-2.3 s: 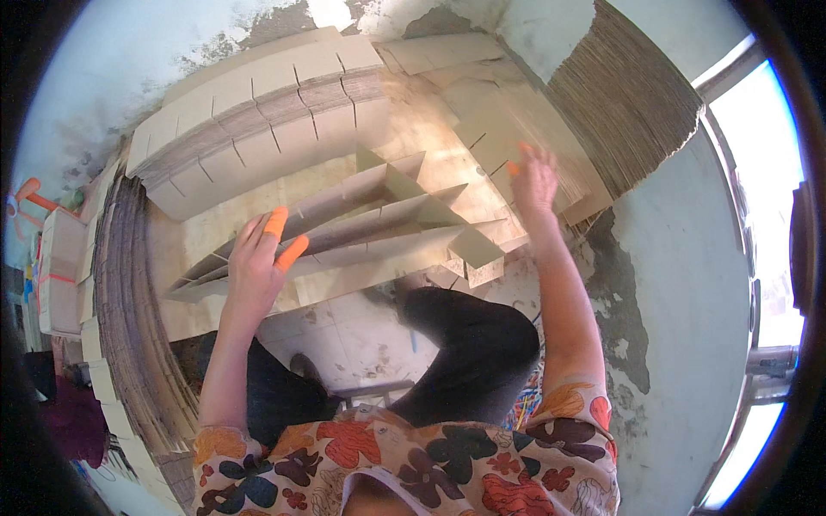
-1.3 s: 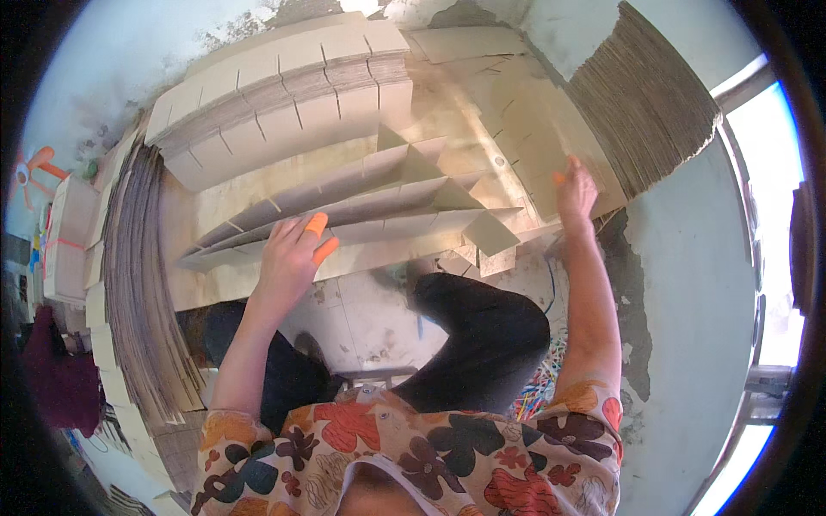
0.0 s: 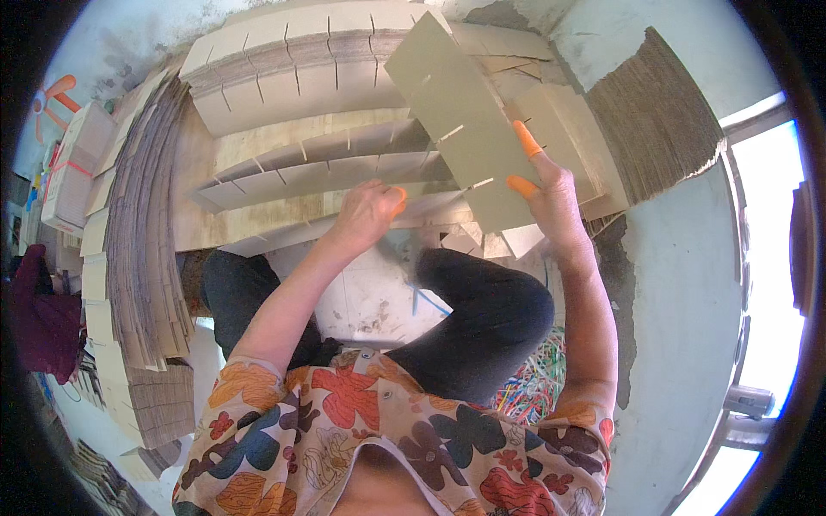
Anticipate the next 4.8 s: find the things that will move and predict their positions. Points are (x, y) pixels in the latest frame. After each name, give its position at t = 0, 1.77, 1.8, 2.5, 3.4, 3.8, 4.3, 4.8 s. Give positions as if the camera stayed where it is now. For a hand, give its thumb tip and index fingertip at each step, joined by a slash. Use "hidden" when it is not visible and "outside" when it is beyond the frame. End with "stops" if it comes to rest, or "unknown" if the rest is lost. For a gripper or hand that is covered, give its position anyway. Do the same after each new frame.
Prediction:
short slotted cardboard piece: (462, 123) (430, 151) (430, 150) (422, 149) (421, 144) (423, 148) (420, 147) (412, 161)
short slotted cardboard piece: hidden (481, 140) (481, 140) (481, 140) (481, 140) (481, 140) (481, 140) (474, 159)
left hand: (403, 208)/(399, 200) (386, 130)/(375, 127) (390, 138)/(378, 132) (379, 162)/(370, 158) (375, 162)/(368, 159) (380, 146)/(367, 134) (345, 125)/(339, 126) (357, 125)/(343, 113)
right hand: (516, 182)/(518, 127) (468, 187)/(462, 165) (468, 186)/(462, 165) (470, 184)/(468, 177) (471, 191)/(460, 155) (465, 180)/(461, 156) (457, 176)/(443, 153) (488, 152)/(503, 129)

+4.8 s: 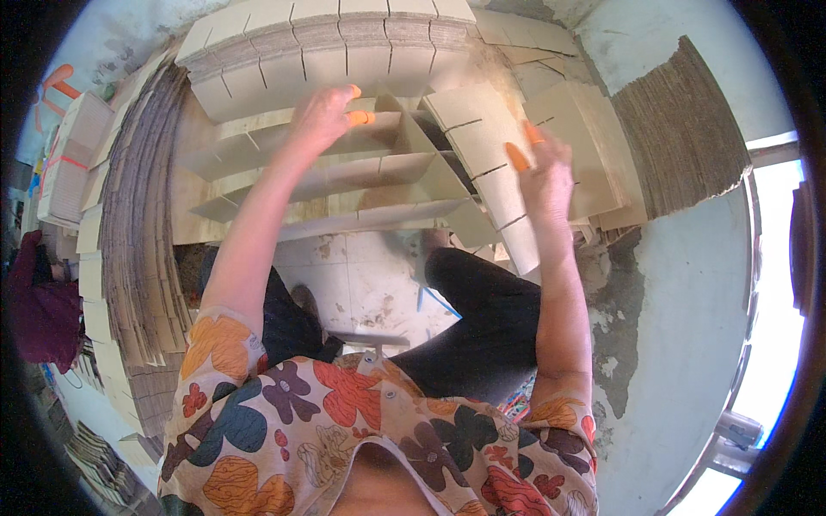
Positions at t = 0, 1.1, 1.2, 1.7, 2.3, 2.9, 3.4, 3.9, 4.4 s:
cardboard divider grid: (355, 172) (333, 177) (333, 176) (331, 175) (326, 175) (339, 177) (338, 183) (336, 183) (312, 183)
short slotted cardboard piece: (497, 161) (432, 127) (422, 130) (409, 141) (388, 157) (387, 175) (390, 178) (390, 178) hidden
short slotted cardboard piece: hidden hidden hidden hidden (495, 169) (495, 169) (499, 176) (512, 167) (453, 122)
left hand: (369, 115)/(354, 101) (367, 224)/(358, 208) (370, 222)/(363, 210) (370, 214)/(365, 206) (373, 211)/(368, 205) (372, 209)/(367, 204) (359, 219)/(345, 201) (354, 220)/(340, 205) (328, 226)/(312, 196)
right hand: (512, 154)/(530, 131) (477, 136)/(491, 90) (457, 140)/(464, 91) (438, 135)/(437, 89) (405, 156)/(397, 134) (429, 209)/(421, 183) (526, 176)/(536, 170) (551, 161)/(548, 164) (531, 129)/(520, 119)

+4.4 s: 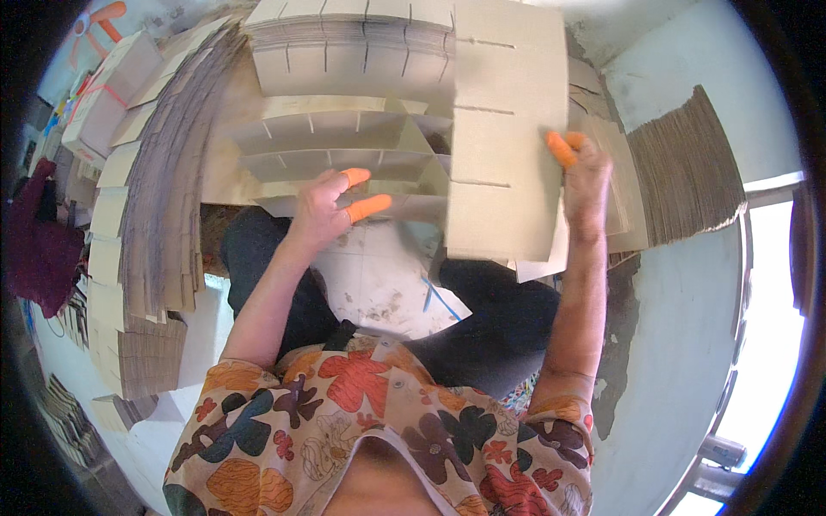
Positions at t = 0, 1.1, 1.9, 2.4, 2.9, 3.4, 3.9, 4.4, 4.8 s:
cardboard divider grid: (374, 165) (374, 165) (374, 165) (374, 165) (374, 165) (374, 165) (343, 162) (345, 163) (354, 165)
short slotted cardboard piece: (507, 129) (440, 138) (411, 150) (391, 159) (374, 157) hidden hidden hidden hidden
short slotted cardboard piece: hidden (263, 170) (241, 146) (266, 149) (256, 139) (367, 114) (361, 132) (356, 138) (342, 150)
left hand: (378, 203)/(366, 174) (245, 203)/(243, 187) (236, 195)/(234, 188) (256, 201)/(256, 188) (242, 194)/(242, 182) (319, 178)/(312, 166) (332, 203)/(330, 194) (333, 198)/(329, 196) (333, 196)/(331, 192)
right hand: (562, 146)/(554, 138) (476, 134)/(484, 108) (429, 133)/(435, 121) (394, 142)/(397, 128) (384, 169)/(397, 161) (400, 186)/(428, 114) (394, 178)/(400, 116) (385, 176)/(391, 123) (370, 184)/(366, 161)

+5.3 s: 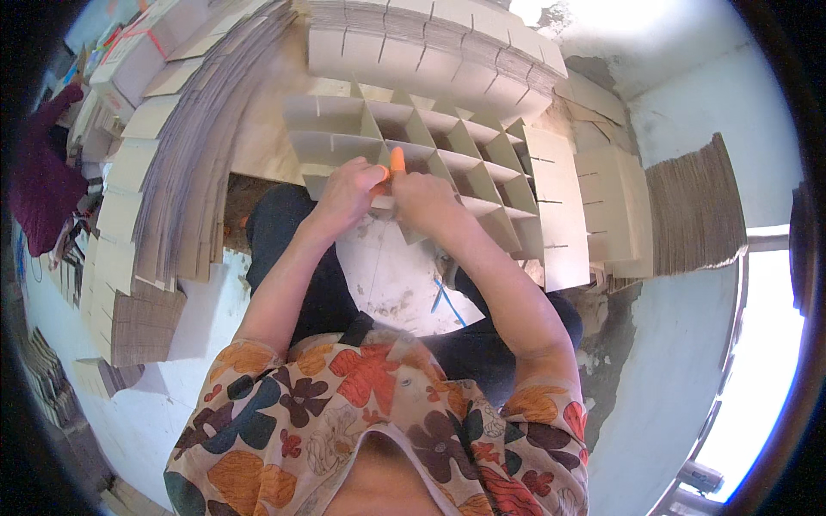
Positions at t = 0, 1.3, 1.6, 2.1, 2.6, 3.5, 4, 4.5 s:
cardboard divider grid: (410, 161) (422, 160) (411, 162) (346, 153) (356, 160) (384, 153) stops
short slotted cardboard piece: (558, 204) (580, 189) (572, 157) (383, 127) (340, 129) (332, 143) (322, 146) (332, 146)
left hand: (381, 187)/(379, 184) (374, 192)/(371, 169) (340, 187)/(332, 158) (329, 186)/(324, 174) (331, 185)/(326, 177) (334, 180)/(329, 173) stops
right hand: (400, 211)/(403, 171) (604, 192)/(590, 194) (596, 169)/(587, 166) (424, 122)/(443, 77) (372, 118)/(376, 75) (341, 136)/(354, 126) (365, 166)/(365, 154) (368, 172)/(368, 166)

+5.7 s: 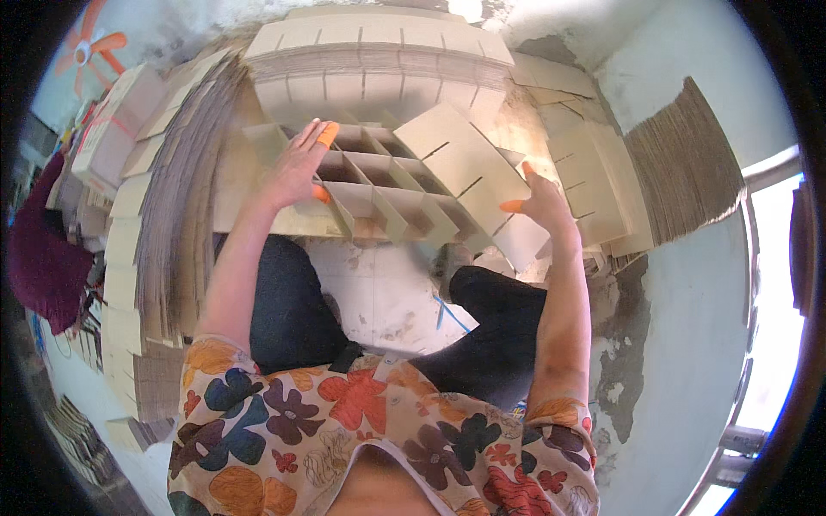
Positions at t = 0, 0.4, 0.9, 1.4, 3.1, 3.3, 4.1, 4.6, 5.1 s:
cardboard divider grid: (368, 178) (378, 154) (407, 162) (171, 96) hidden hidden hidden hidden hidden
short slotted cardboard piece: (475, 178) (487, 172) (613, 138) (599, 144) (561, 72) (567, 74) (561, 84) (547, 86) (545, 80)
long slotted cardboard strip: hidden hidden (380, 34) (380, 34) (385, 43) (388, 59) (390, 108) (416, 174) (427, 163)
left hand: (316, 184)/(329, 129) (332, 158)/(353, 100) (340, 162)/(348, 136) (137, 180)/(127, 152) (452, 62)/(463, 53) (455, 78)/(467, 70) (464, 131)/(465, 123) (492, 125)/(480, 104) (452, 63)/(451, 56)
right hand: (503, 204)/(523, 162) (519, 204)/(532, 175) (613, 174)/(615, 173) (608, 177)/(604, 169) (536, 123)/(545, 123) (535, 131)/(548, 129) (540, 134)/(545, 134) (527, 139)/(531, 143) (518, 138)/(526, 142)

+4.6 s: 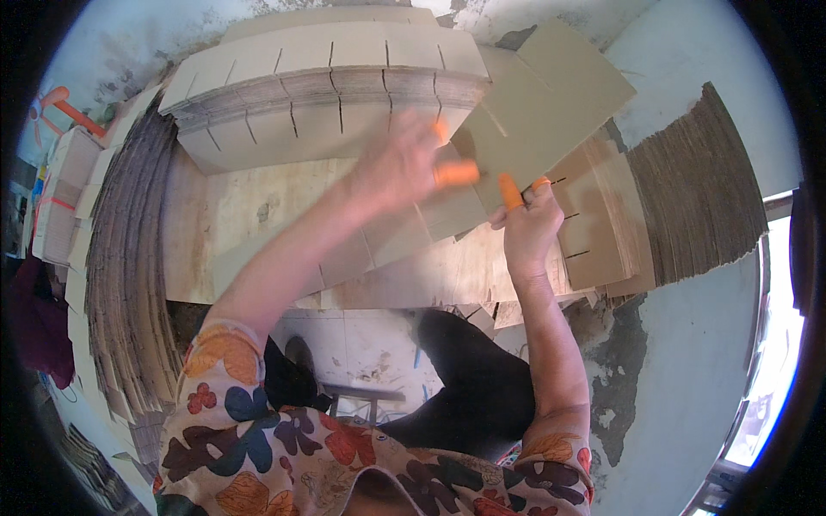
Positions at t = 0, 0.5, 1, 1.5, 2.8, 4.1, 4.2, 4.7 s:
short slotted cardboard piece: (536, 116) (533, 107) (543, 107) (542, 104) (510, 126) (516, 122) (509, 139) (475, 231)
long slotted cardboard strip: (361, 239) (374, 222) (376, 221) (377, 231) hidden (383, 273) (376, 282) (374, 289)
long slotted cardboard strip: (323, 49) (327, 56) (317, 99) (343, 131) (369, 208) (367, 264) (368, 273) (389, 261)
long slotted cardboard strip: hidden hidden (322, 45) (322, 45) (316, 56) (313, 168) (307, 214) (394, 226)
left hand: (458, 167)/(439, 137) (407, 73)/(406, 64) (419, 97)/(430, 84) (442, 128)/(444, 124) (394, 74)/(391, 64) (455, 145)/(465, 136) (460, 170)/(469, 161) (391, 248)/(385, 194)
right hand: (507, 181)/(512, 186) (494, 182)/(505, 185) (499, 185)/(511, 190) (499, 180)/(512, 189) (503, 179)/(512, 171) (517, 189)/(523, 171) (520, 201)/(519, 187) (486, 214)/(482, 205)

